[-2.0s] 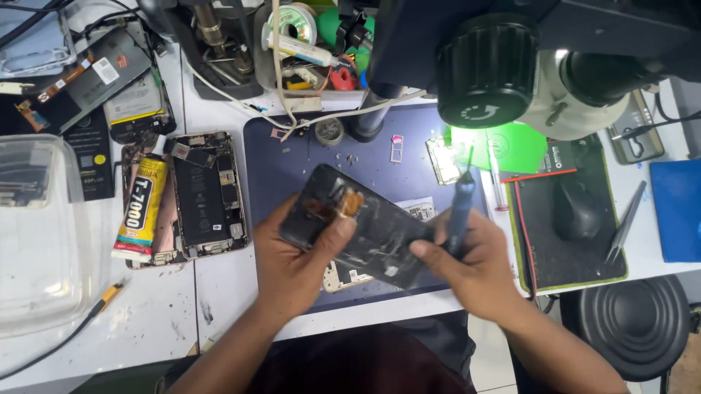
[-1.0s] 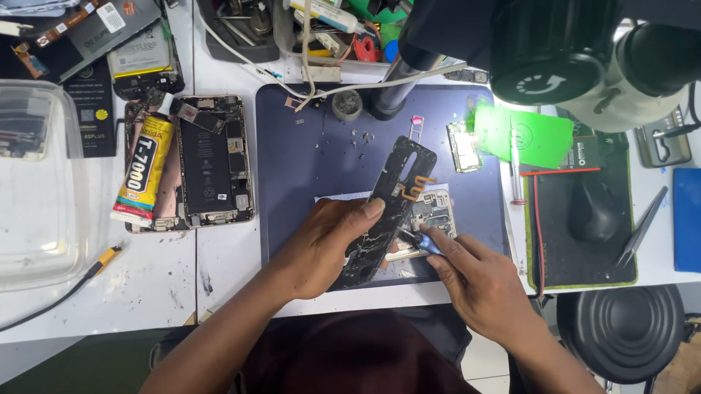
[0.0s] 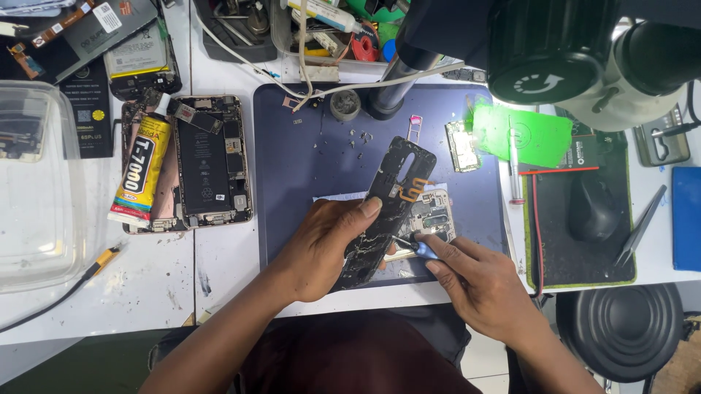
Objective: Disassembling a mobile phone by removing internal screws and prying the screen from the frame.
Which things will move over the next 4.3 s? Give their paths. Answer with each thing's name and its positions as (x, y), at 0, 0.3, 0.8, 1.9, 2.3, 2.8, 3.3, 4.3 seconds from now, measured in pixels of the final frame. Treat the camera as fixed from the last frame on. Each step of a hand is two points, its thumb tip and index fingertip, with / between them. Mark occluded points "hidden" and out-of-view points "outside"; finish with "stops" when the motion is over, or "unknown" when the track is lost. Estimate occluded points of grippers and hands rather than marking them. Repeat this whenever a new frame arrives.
blue-handled precision screwdriver: (434, 256) (432, 261) (430, 260) (423, 268) (427, 262) (428, 267) (428, 269) (428, 279)
left hand: (375, 199)/(380, 250) (371, 198)/(379, 241) (375, 228)/(360, 242) (375, 220)/(378, 205) stops
right hand: (434, 267)/(421, 233) (433, 271)/(420, 237) (429, 271)/(419, 238) (427, 277)/(411, 245) (427, 274)/(415, 240) (431, 276)/(415, 245) (431, 280)/(414, 249) (429, 287)/(414, 257)

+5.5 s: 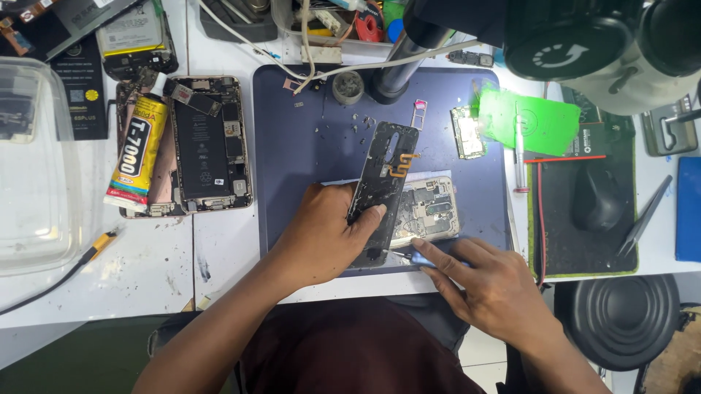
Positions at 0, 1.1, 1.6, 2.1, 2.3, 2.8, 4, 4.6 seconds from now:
black phone screen with orange flex cable: (381, 194) (380, 192) (400, 207) (387, 204) stops
blue-handled precision screwdriver: (432, 262) (430, 270) (506, 265) (410, 280) (408, 258) (276, 306) hidden hidden
left hand: (378, 204)/(380, 203) (379, 204)/(382, 196) (397, 203)/(398, 170) (438, 219)/(452, 210) (415, 217)/(423, 240) (410, 282)/(388, 293) (355, 276)/(334, 307) (392, 239)/(390, 281)
right hand: (428, 269)/(418, 236) (431, 280)/(417, 248) (513, 252)/(489, 244) (407, 261)/(411, 251) (417, 269)/(418, 262) (439, 292)/(433, 269) outside outside/(699, 134)

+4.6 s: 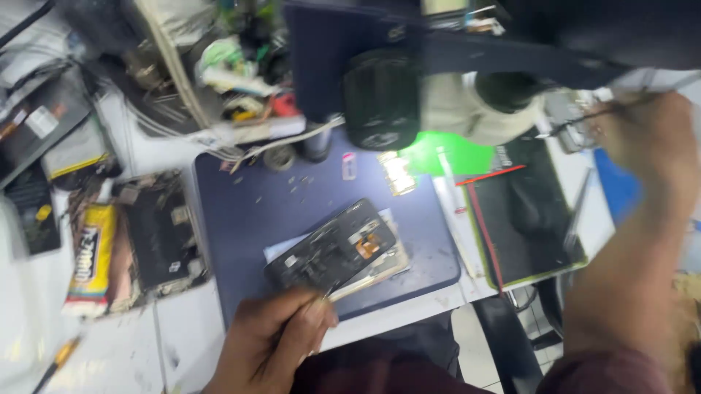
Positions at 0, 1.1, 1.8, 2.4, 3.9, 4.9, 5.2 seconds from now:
black phone screen with orange flex cable: (331, 250) (331, 250) (315, 230) (293, 213) (294, 218) (284, 219) (285, 218)
blue-handled precision screwdriver: hidden (430, 266) (435, 231) (384, 271) (380, 280) (371, 281) (367, 275)
left hand: (318, 300)/(328, 337) (340, 280)/(309, 241) (312, 292)/(291, 253) (303, 236)/(294, 262) (298, 234)/(305, 244) (279, 221)/(287, 238) (285, 223)/(290, 249)
right hand: (591, 110)/(595, 132) (414, 281)/(411, 281) (391, 245)/(401, 242) (380, 284)/(368, 253) (357, 290)/(356, 268) (366, 285)/(358, 270) (362, 281)/(358, 264)

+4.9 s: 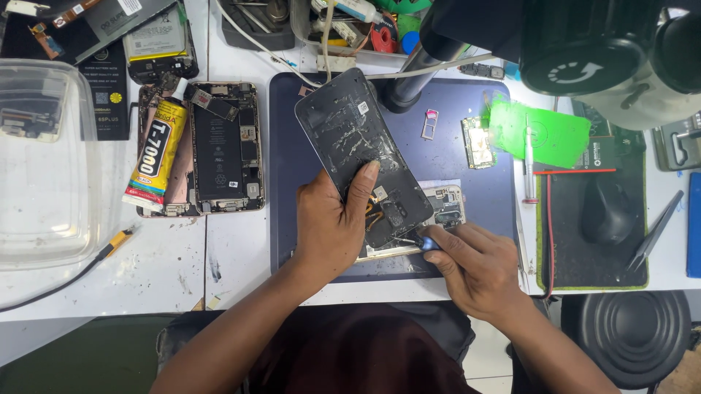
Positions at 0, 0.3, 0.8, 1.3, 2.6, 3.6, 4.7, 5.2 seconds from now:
black phone screen with orange flex cable: (364, 159) (362, 159) (366, 160) (370, 161) (373, 163) (375, 161) (443, 204) (423, 178)
blue-handled precision screwdriver: (435, 246) (432, 239) (427, 250) (457, 234) (453, 240) (459, 237) (548, 227) (462, 223)
left hand: (371, 156)/(368, 178) (375, 161)/(368, 191) (378, 164)/(371, 196) (382, 171)/(375, 200) (383, 168)/(377, 194) (381, 171)/(380, 188) (353, 223)/(398, 201) (399, 195)/(411, 186)
right hand: (430, 249)/(422, 232) (426, 244)/(425, 226) (419, 252)/(420, 235) (430, 238)/(429, 225) (427, 242)/(424, 229) (436, 239)/(436, 226) (498, 201)/(503, 209) (454, 229)/(465, 219)

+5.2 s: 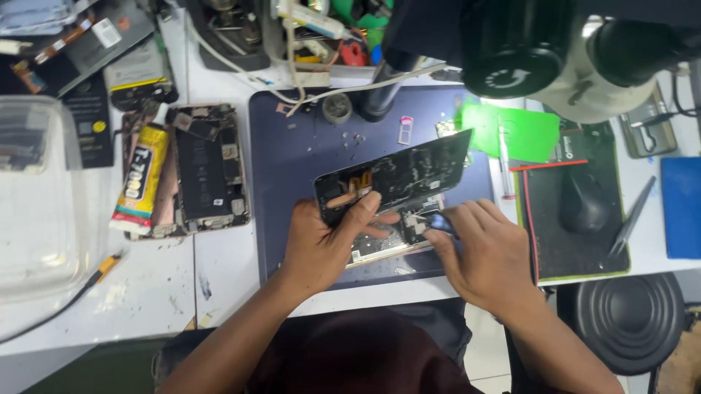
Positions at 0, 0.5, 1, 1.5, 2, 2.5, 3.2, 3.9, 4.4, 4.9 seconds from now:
blue-handled precision screwdriver: (442, 223) (436, 221) (437, 218) (434, 218) (433, 220) (430, 225) (431, 223) (430, 222) (417, 230) (430, 223)
left hand: (376, 200)/(389, 190) (379, 202)/(391, 197) (376, 200)/(389, 204) (380, 199)/(392, 206) (379, 201)/(389, 200) (383, 201)/(390, 200) (383, 200)/(391, 205) stops
right hand: (435, 230)/(445, 219) (420, 224)/(435, 220) (425, 222)/(442, 218) (425, 222)/(435, 220) (434, 220)/(432, 223) (414, 228)/(430, 220) (416, 225)/(433, 221) (415, 226)/(431, 221) (403, 236)/(420, 229) (416, 225)/(432, 223)

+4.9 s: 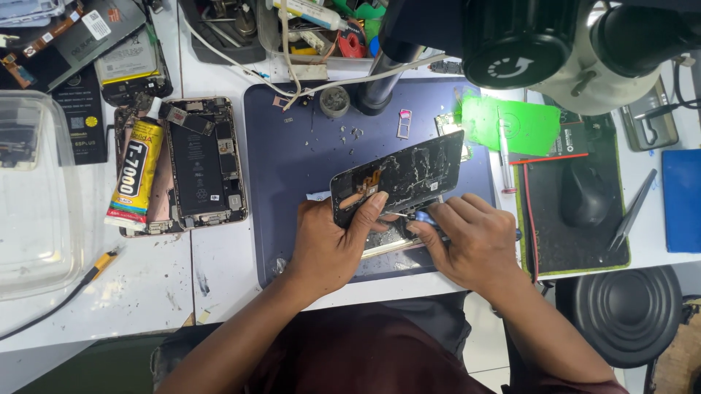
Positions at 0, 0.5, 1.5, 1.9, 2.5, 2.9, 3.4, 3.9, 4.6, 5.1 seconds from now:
black phone screen with orange flex cable: (398, 180) (396, 180) (400, 182) (406, 208) stops
blue-handled precision screwdriver: (429, 218) (430, 217) (471, 221) (486, 246) (436, 280) (289, 314) (276, 322) (265, 319) hidden hidden
left hand: (381, 193)/(388, 204) (383, 193)/(390, 205) (384, 196)/(388, 200) (387, 207)/(342, 152) (439, 269)/(444, 234) (413, 281)/(405, 285) (401, 334)/(371, 346) (385, 319)/(375, 326) (335, 291)/(340, 302) (373, 274)/(377, 307)
right hand: (415, 220)/(431, 217) (416, 220)/(433, 217) (459, 223)/(450, 222) (482, 240)/(462, 235) (412, 283)/(412, 279) (438, 295)/(438, 261) (420, 342)/(419, 336) (451, 315)/(459, 322) outside (671, 141)/(665, 169)

